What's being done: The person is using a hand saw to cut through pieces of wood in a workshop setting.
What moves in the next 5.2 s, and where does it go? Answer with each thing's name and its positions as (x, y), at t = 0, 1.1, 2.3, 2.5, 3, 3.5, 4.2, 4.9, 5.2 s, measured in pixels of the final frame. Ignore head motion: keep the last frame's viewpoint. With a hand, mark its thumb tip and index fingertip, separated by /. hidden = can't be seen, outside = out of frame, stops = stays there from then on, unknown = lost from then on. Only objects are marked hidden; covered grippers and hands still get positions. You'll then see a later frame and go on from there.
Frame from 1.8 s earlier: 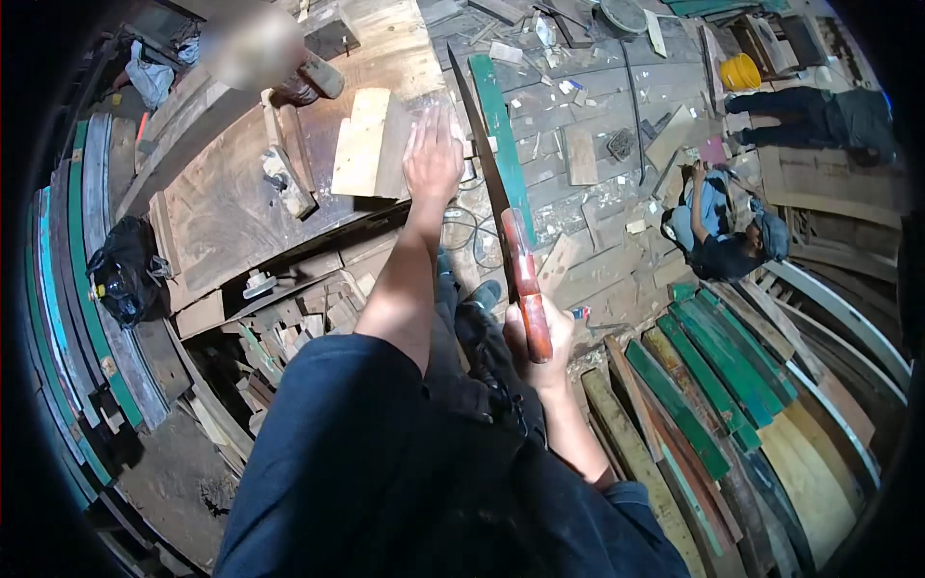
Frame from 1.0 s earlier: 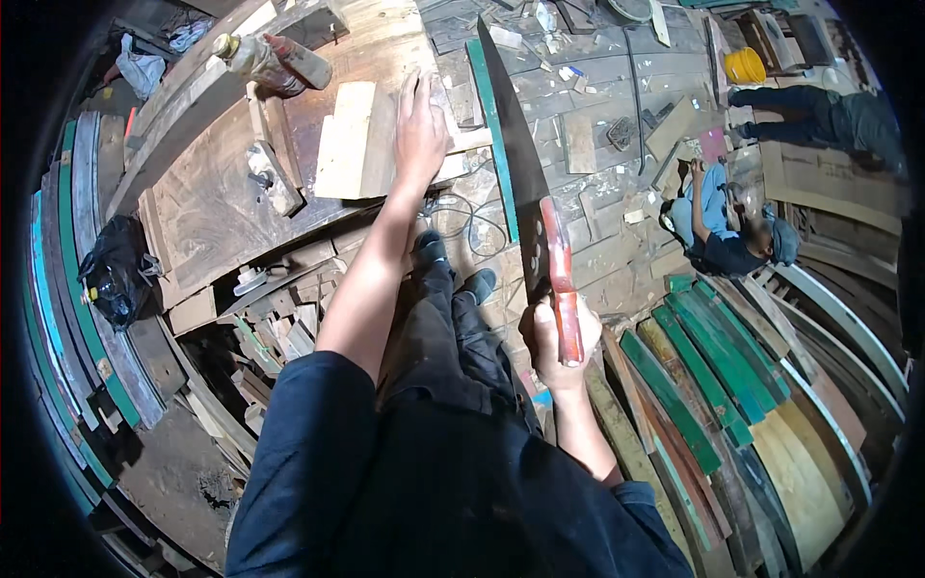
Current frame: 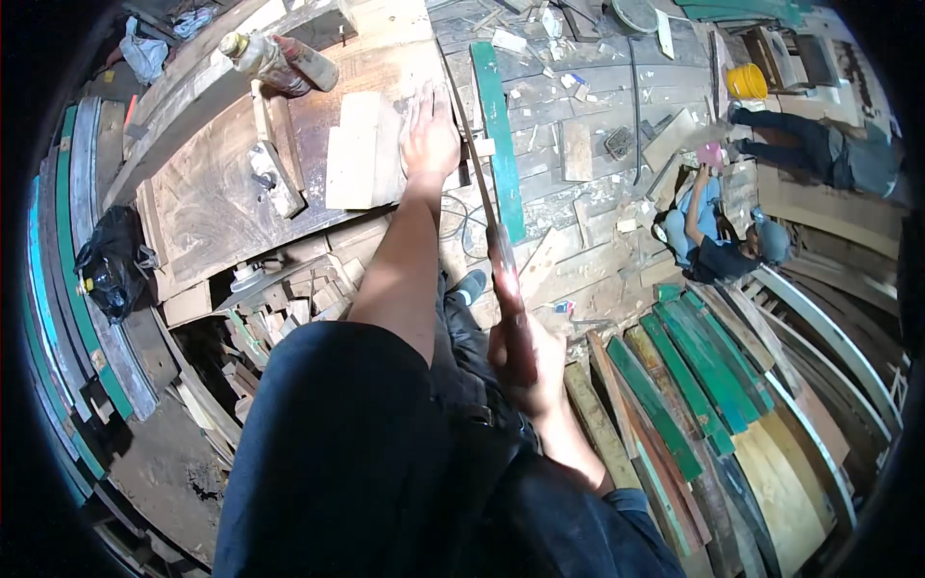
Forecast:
hand saw with red-brown handle: (488, 210) (515, 233) (525, 255) (495, 207) (456, 119) (462, 129) (469, 156) (495, 229) (488, 228)
small narrow wood strip: (468, 149) (475, 146) (472, 146) (470, 148) hidden hidden hidden (480, 123) (471, 135)
right hand: (500, 335)/(496, 327) (531, 357)/(527, 368) (553, 394)/(566, 398) (524, 325)/(532, 321) (475, 173)/(483, 183) (475, 199)/(484, 212) (467, 261)/(476, 256) (484, 339)/(489, 334) (481, 344)/(491, 340)

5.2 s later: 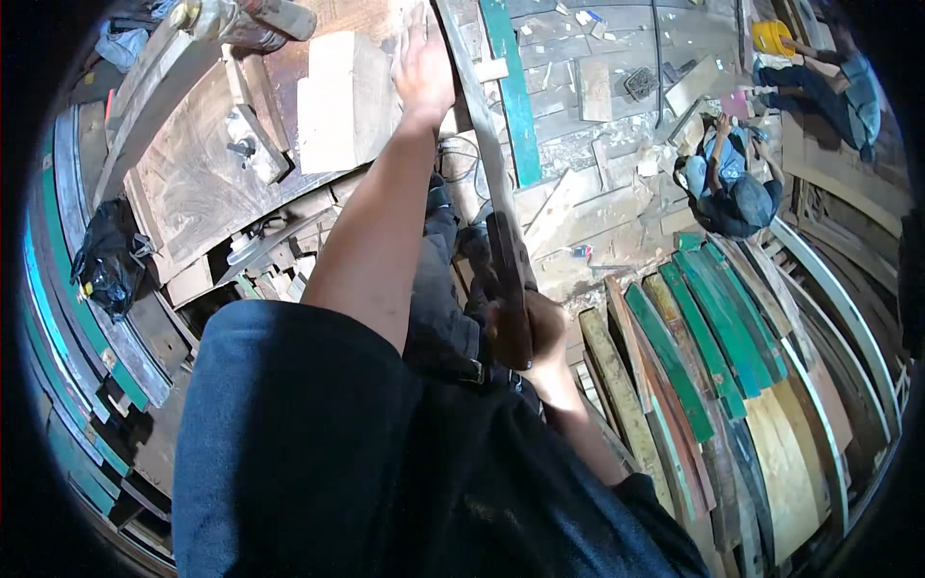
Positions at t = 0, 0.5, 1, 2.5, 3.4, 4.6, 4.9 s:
hand saw with red-brown handle: (497, 181) (501, 151) (498, 153) (459, 114) (474, 116) (454, 115) (460, 130)
small narrow wood strip: (474, 74) hidden hidden (453, 71) (462, 67) (448, 65) (454, 64)
left hand: (442, 49)/(435, 18) (440, 47)/(432, 13) (435, 44)/(430, 13) (436, 44)/(425, 17) (438, 44)/(436, 10) (431, 40)/(424, 8) (434, 38)/(427, 0)
right hand: (491, 314)/(502, 309) (511, 268)/(516, 272) (503, 255)/(510, 266) (465, 234)/(476, 231) (477, 244)/(491, 236) (458, 238)/(465, 235) (463, 262)/(474, 254)

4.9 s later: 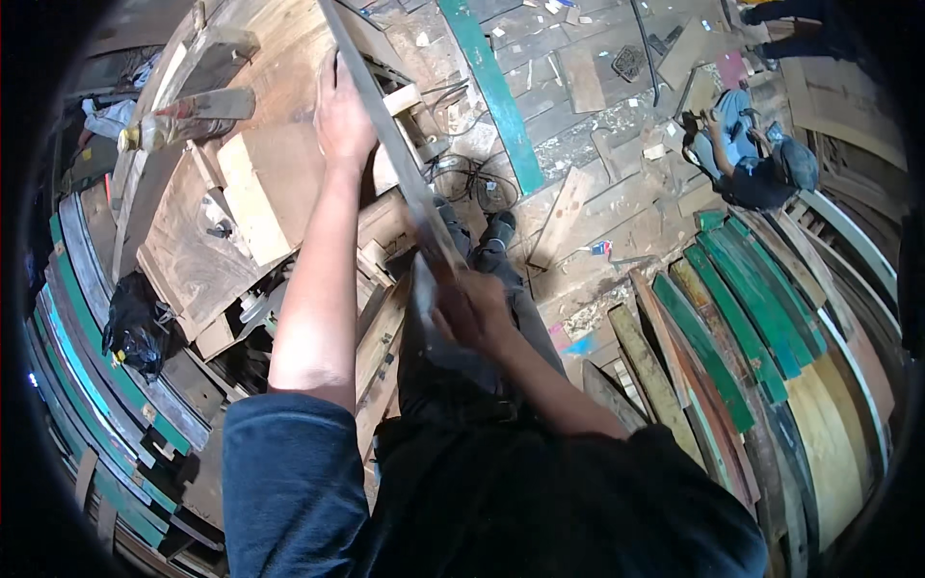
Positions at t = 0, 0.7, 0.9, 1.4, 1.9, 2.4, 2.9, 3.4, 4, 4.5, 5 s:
hand saw with red-brown handle: (408, 173) (386, 131) (444, 218) (436, 210) (641, 152) (635, 318) (616, 234) (616, 259) (650, 269) (675, 119) (399, 81)
thick pale wood block: (273, 188) (273, 188) (273, 188) (273, 188) (273, 188) (273, 188) (273, 188) (273, 188) (315, 172) (335, 136) (350, 123)
small narrow wood strip: (393, 103) (392, 107) (402, 101) (394, 98) (407, 125) (438, 154) (177, 261) hidden hidden (214, 271) (214, 271)
left hand: (366, 83)/(347, 47) (357, 82)/(339, 48) (362, 78)/(350, 39) (357, 77)/(336, 47) (359, 79)/(342, 46) (429, 182)/(449, 159) (183, 267)/(160, 255) (198, 200)/(198, 151) (298, 155)/(278, 115) (326, 63)/(294, 64) (272, 71)/(278, 74)
right hand: (434, 307)/(442, 298) (394, 242)/(399, 226) (464, 340)/(472, 337) (469, 334)/(473, 330) (626, 321)/(632, 318) (636, 329)/(635, 328) (635, 287)/(632, 280) (623, 301)/(614, 305) (636, 304)/(630, 306) (654, 206)/(658, 218) (472, 252)/(491, 244)

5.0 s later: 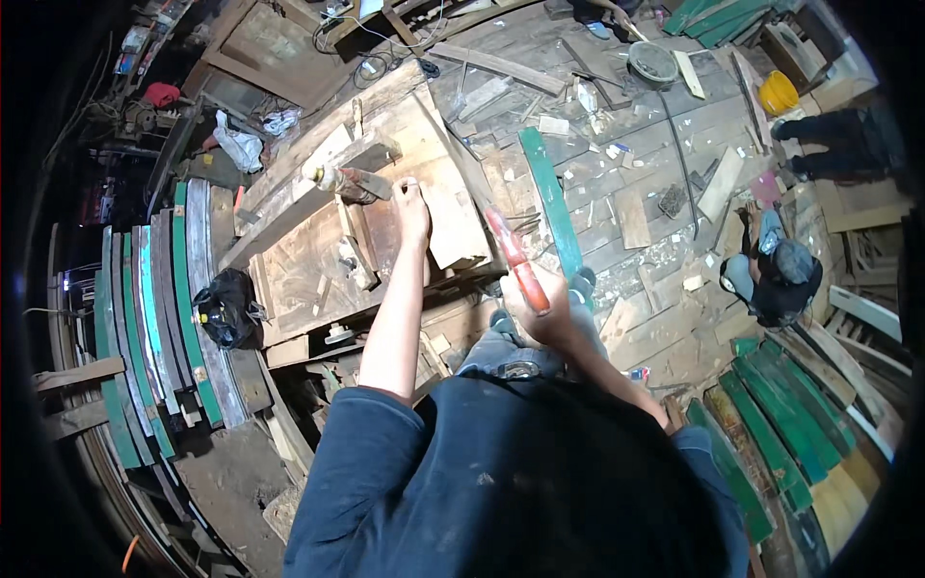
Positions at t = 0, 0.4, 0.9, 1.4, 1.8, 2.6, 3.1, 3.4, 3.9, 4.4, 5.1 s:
hand saw with red-brown handle: (483, 202) (449, 247) (441, 242) (442, 269) (449, 289) (425, 222) (430, 260) (430, 242) (438, 230) (426, 201) (436, 237)
left hand: (411, 177)/(412, 179) (430, 187)/(423, 179) (437, 184)/(430, 179) (440, 183)/(429, 177) (442, 184)/(435, 178) (443, 179)/(434, 177) (442, 179)/(433, 176) (439, 178)/(430, 172) (440, 182)/(434, 177) (434, 184)/(434, 180) (437, 182)/(433, 173)
right hand: (503, 283)/(513, 282) (466, 329)/(475, 331) (449, 321)/(455, 323) (450, 357)/(454, 355) (457, 377)/(460, 378) (424, 284)/(434, 286) (431, 336)/(439, 340) (422, 314)/(427, 323) (416, 292)/(425, 292) (419, 260)/(429, 262) (423, 323)/(427, 319)

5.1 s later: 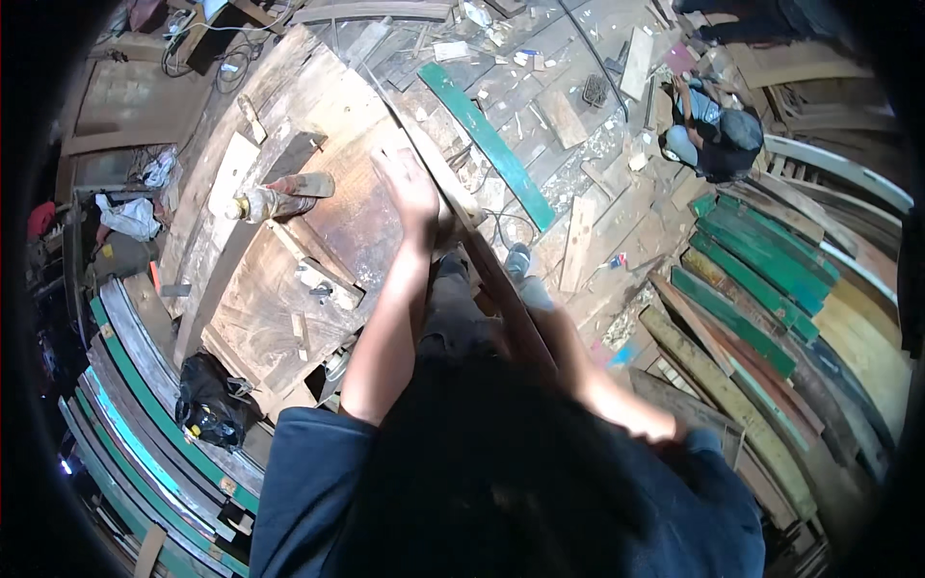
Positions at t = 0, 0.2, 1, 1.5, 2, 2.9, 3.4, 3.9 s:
hand saw with red-brown handle: (462, 220) (478, 219) (425, 150) (419, 142) (418, 137) (429, 200) (461, 225) (502, 259)
thick pale wood block: (437, 181) (449, 176) (420, 161) (424, 157) (434, 157) (432, 175) (437, 171) (453, 164)
left hand: (405, 147)/(391, 137) (432, 150)/(418, 129) (422, 147)/(413, 138) (422, 145)/(409, 133) (432, 138)/(415, 127) (421, 132)/(406, 128) (413, 134)/(393, 128) (427, 131)/(407, 123)
right hand: (498, 331)/(494, 322) (502, 324)/(504, 331) (463, 259)/(469, 258) (453, 237)/(457, 237) (446, 221)/(459, 228) (472, 288)/(481, 281) (494, 313)/(500, 309) (521, 360)/(535, 365)

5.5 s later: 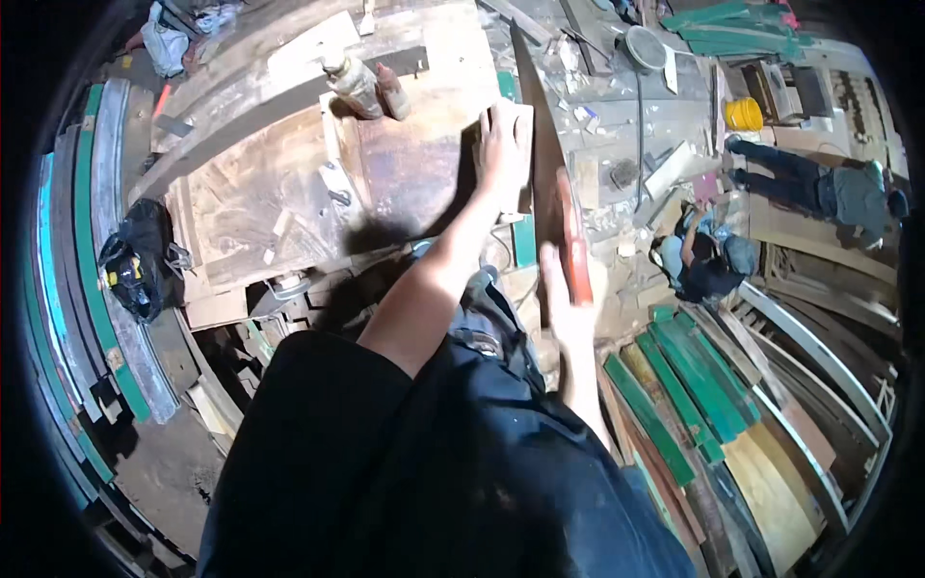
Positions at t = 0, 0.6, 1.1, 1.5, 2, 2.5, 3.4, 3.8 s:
hand saw with red-brown handle: (549, 171) (548, 130) (548, 124) (561, 187) (581, 212) (596, 205) (534, 95) (552, 101)
thick pale wood block: (516, 152) (528, 147) (524, 146) (528, 156) (536, 161) (541, 157) (536, 165) (525, 166)
left hand: (521, 120)/(509, 104) (532, 120)/(512, 104) (533, 120)/(517, 105) (537, 125)/(519, 108) (543, 121)/(524, 108) (547, 125)/(530, 106) (536, 143)/(520, 107) (527, 140)/(522, 103)
right hand: (543, 256)/(551, 252) (565, 196)/(573, 220) (549, 203)/(554, 224) (556, 282)/(558, 289) (606, 302)/(619, 266) (644, 289)/(647, 250) (555, 123)/(558, 135) (560, 168)/(563, 155)

